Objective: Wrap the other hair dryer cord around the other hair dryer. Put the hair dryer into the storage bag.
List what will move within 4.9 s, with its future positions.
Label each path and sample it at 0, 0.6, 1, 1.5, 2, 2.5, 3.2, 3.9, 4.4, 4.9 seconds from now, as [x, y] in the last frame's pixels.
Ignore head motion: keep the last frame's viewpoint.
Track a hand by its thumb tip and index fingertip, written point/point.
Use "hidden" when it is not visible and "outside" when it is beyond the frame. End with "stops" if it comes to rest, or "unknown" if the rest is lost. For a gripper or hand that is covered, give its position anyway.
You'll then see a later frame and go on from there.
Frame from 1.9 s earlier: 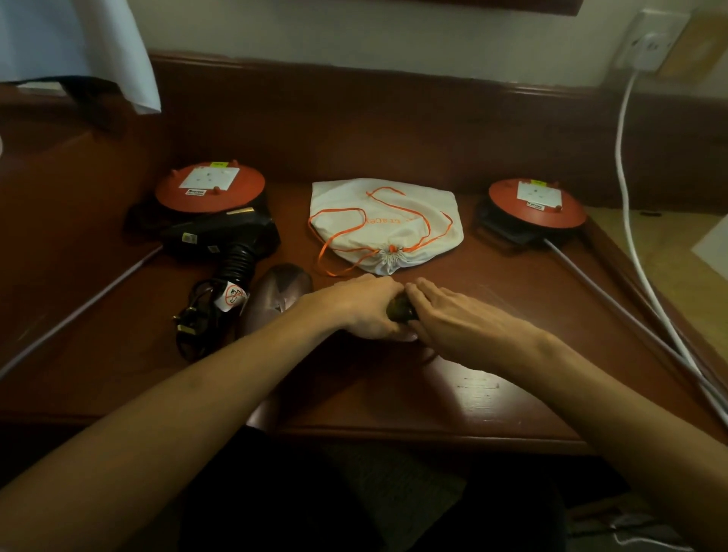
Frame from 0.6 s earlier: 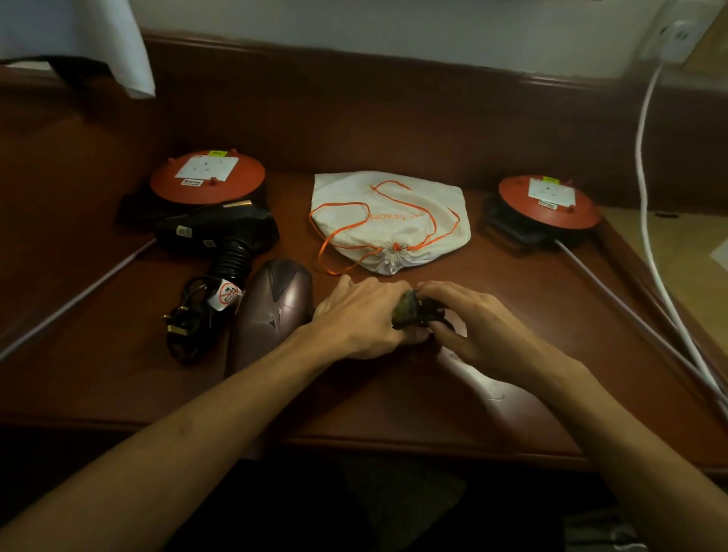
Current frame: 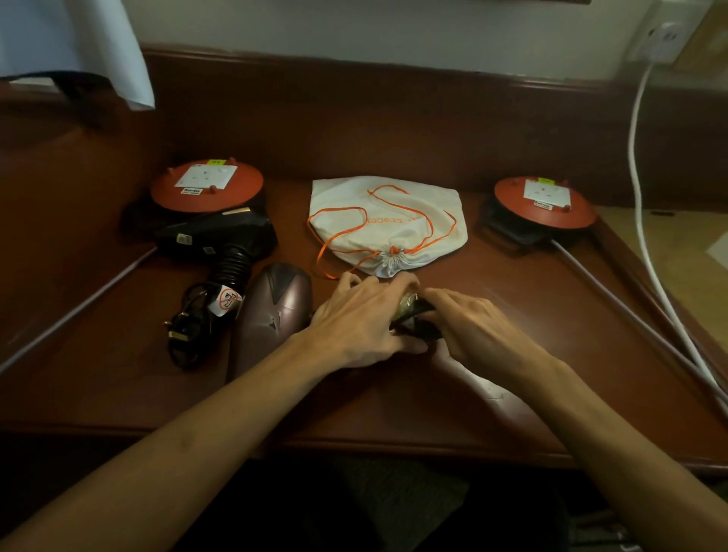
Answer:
metallic purple hair dryer with cord: [280, 327] [282, 322] [283, 321] [282, 321] [284, 323] [282, 324] [283, 326] [305, 322] [381, 287] [453, 288]
left hand: [430, 338]/[418, 281] [442, 338]/[424, 291] [433, 332]/[414, 308] [430, 315]/[429, 319] [427, 310]/[424, 304] [433, 305]/[426, 307] [425, 307]/[440, 295] [319, 316]/[263, 249] [377, 289]/[361, 241] [447, 287]/[432, 243]
right hand: [431, 322]/[420, 299] [452, 339]/[437, 315] [433, 318]/[429, 315] [437, 316]/[432, 320] [440, 330]/[442, 327] [446, 321]/[436, 311] [448, 322]/[439, 321] [380, 317]/[384, 295] [399, 350]/[388, 302] [449, 337]/[464, 273]

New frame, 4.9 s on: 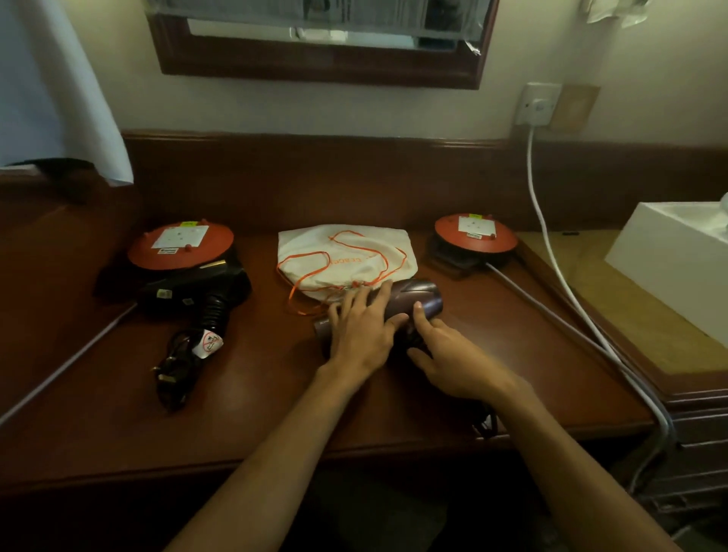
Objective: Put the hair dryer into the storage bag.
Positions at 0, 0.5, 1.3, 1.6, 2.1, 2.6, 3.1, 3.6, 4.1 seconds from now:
metallic purple hair dryer with cord: [409, 311] [489, 283] [496, 282] stops
left hand: [402, 308]/[385, 274] [484, 282]/[476, 251] [346, 276]/[334, 279] [352, 284]/[338, 285] [321, 278]/[315, 278] [321, 276]/[328, 274] [314, 279]/[320, 278] [288, 264]/[292, 265] [278, 268]/[285, 266]
right hand: [407, 349]/[414, 295] [494, 308]/[504, 270] [360, 274]/[363, 267] [354, 287]/[354, 281] [350, 285]/[345, 281] [349, 281]/[343, 276] [373, 275]/[366, 254] [379, 269]/[370, 259] [391, 260]/[388, 249]

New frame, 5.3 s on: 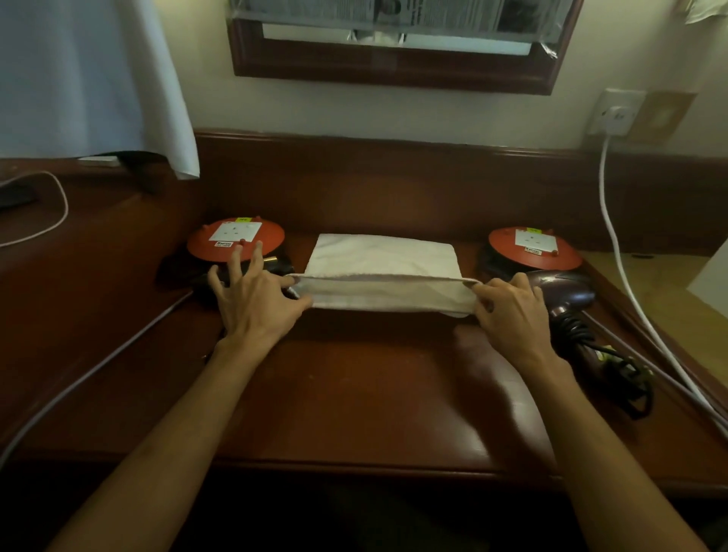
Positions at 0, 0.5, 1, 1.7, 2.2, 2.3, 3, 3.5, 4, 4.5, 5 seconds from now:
metallic purple hair dryer with cord: [562, 302] [562, 302] [545, 294] [496, 299] [439, 322] [439, 322] [446, 300] [454, 318] [460, 302] hidden hidden
white storage bag with orange drawstring: [384, 271] [384, 292] [385, 292] [377, 289] [387, 299] [388, 300] [406, 315] [415, 318] [414, 317] [415, 302] [400, 312]
left hand: [308, 295]/[291, 282] [392, 320]/[376, 325] [432, 334]/[425, 318] [433, 291]/[435, 292] [465, 278]/[461, 278] [468, 275]/[464, 275] [492, 255]/[485, 256] [514, 254]/[508, 256] [507, 263]/[500, 264] [402, 308]/[384, 288] [388, 292]/[353, 260]
right hand: [477, 299]/[471, 287] [469, 303]/[475, 301] [544, 315]/[550, 297] [546, 359]/[544, 300] [478, 386]/[471, 316] [485, 387]/[471, 316] [440, 315]/[448, 308] [467, 349]/[471, 306] [468, 314]/[478, 313] [489, 265]/[488, 273] [375, 261]/[393, 238]

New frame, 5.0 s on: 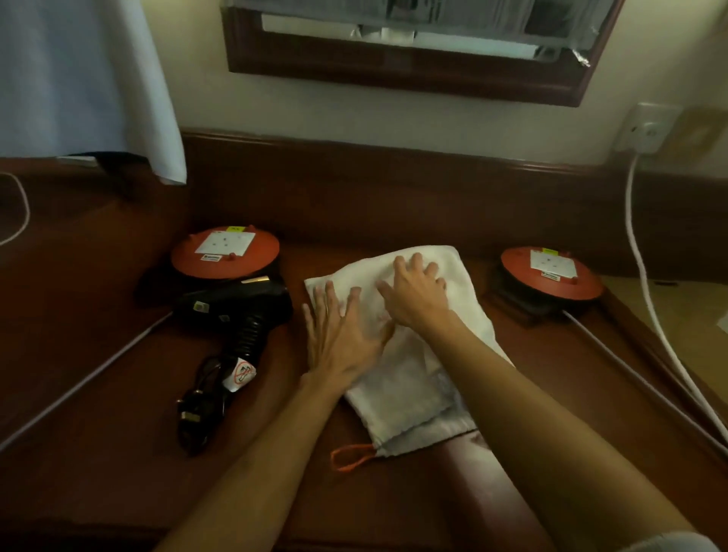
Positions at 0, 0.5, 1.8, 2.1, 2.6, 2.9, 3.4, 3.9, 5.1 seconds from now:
white storage bag with orange drawstring: [404, 341] [414, 334] [423, 336] [420, 335] [422, 335] [426, 334] [428, 331] [414, 310] [414, 318]
left hand: [391, 321]/[354, 281] [382, 327]/[351, 294] [390, 329]/[350, 296] [389, 330]/[351, 297] [388, 327]/[353, 296] [389, 327]/[351, 294] [382, 327]/[355, 289] [365, 320]/[356, 296] [266, 376]/[239, 323]
right hand: [377, 283]/[398, 258] [350, 275]/[396, 244] [431, 295]/[425, 275] [438, 296]/[435, 270] [446, 317]/[429, 287] [453, 299]/[438, 274] [493, 296]/[487, 281] [459, 306]/[473, 298] [486, 395]/[508, 361]

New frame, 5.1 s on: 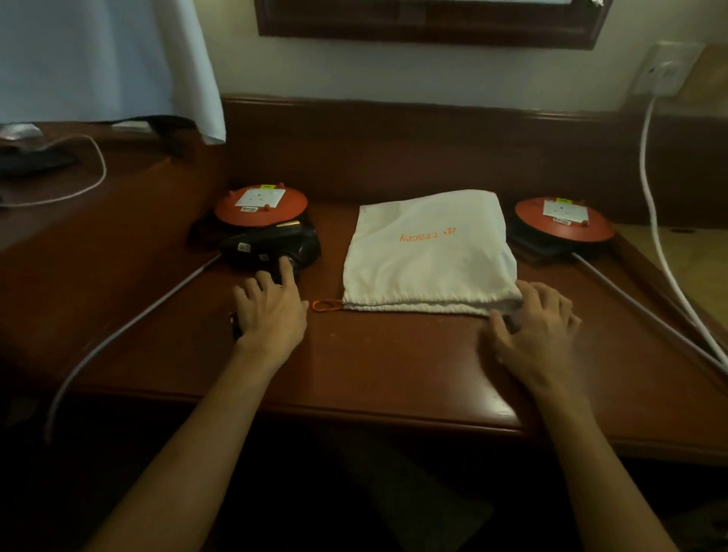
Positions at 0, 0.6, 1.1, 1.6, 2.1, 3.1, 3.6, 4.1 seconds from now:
black hair dryer with cord: [273, 257] [396, 229] [499, 257] [438, 298] [436, 288] [423, 255] [418, 270] hidden
white storage bag with orange drawstring: [429, 253] [429, 253] [415, 249] [454, 236] [462, 237] [464, 243] [463, 244] [436, 246]
left hand: [301, 301]/[277, 256] [400, 268]/[382, 215] [412, 288]/[410, 279] [412, 224]/[410, 225] [432, 206]/[430, 207] [428, 200]/[427, 201] [433, 215]/[430, 217] [428, 295]/[418, 283]
right hand: [493, 316]/[514, 287] [418, 246]/[395, 245] [512, 268]/[499, 252] [457, 325]/[447, 277] [437, 308]/[444, 261] [401, 278]/[422, 233] [414, 291]/[423, 261] [492, 306]/[514, 297]

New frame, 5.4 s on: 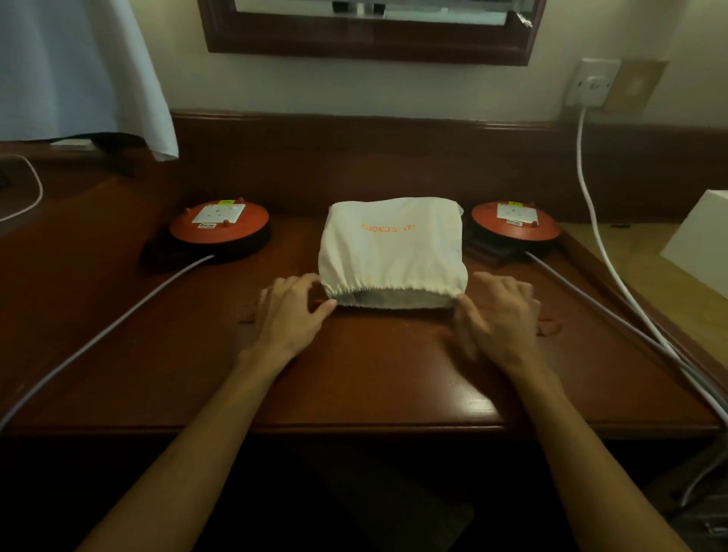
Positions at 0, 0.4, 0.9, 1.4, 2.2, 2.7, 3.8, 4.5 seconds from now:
left hand: [333, 301]/[320, 280] [309, 291]/[303, 291] [348, 293]/[336, 291] [322, 286]/[328, 288] [300, 278]/[290, 288] [375, 304]/[370, 304] [304, 285]/[306, 287] [296, 302]/[286, 301]
right hand: [463, 299]/[476, 279] [481, 300]/[480, 313] [422, 294]/[428, 304] [436, 296]/[437, 310] [474, 294]/[477, 307] [422, 301]/[422, 301] [459, 283]/[467, 298] [478, 277]/[493, 295]

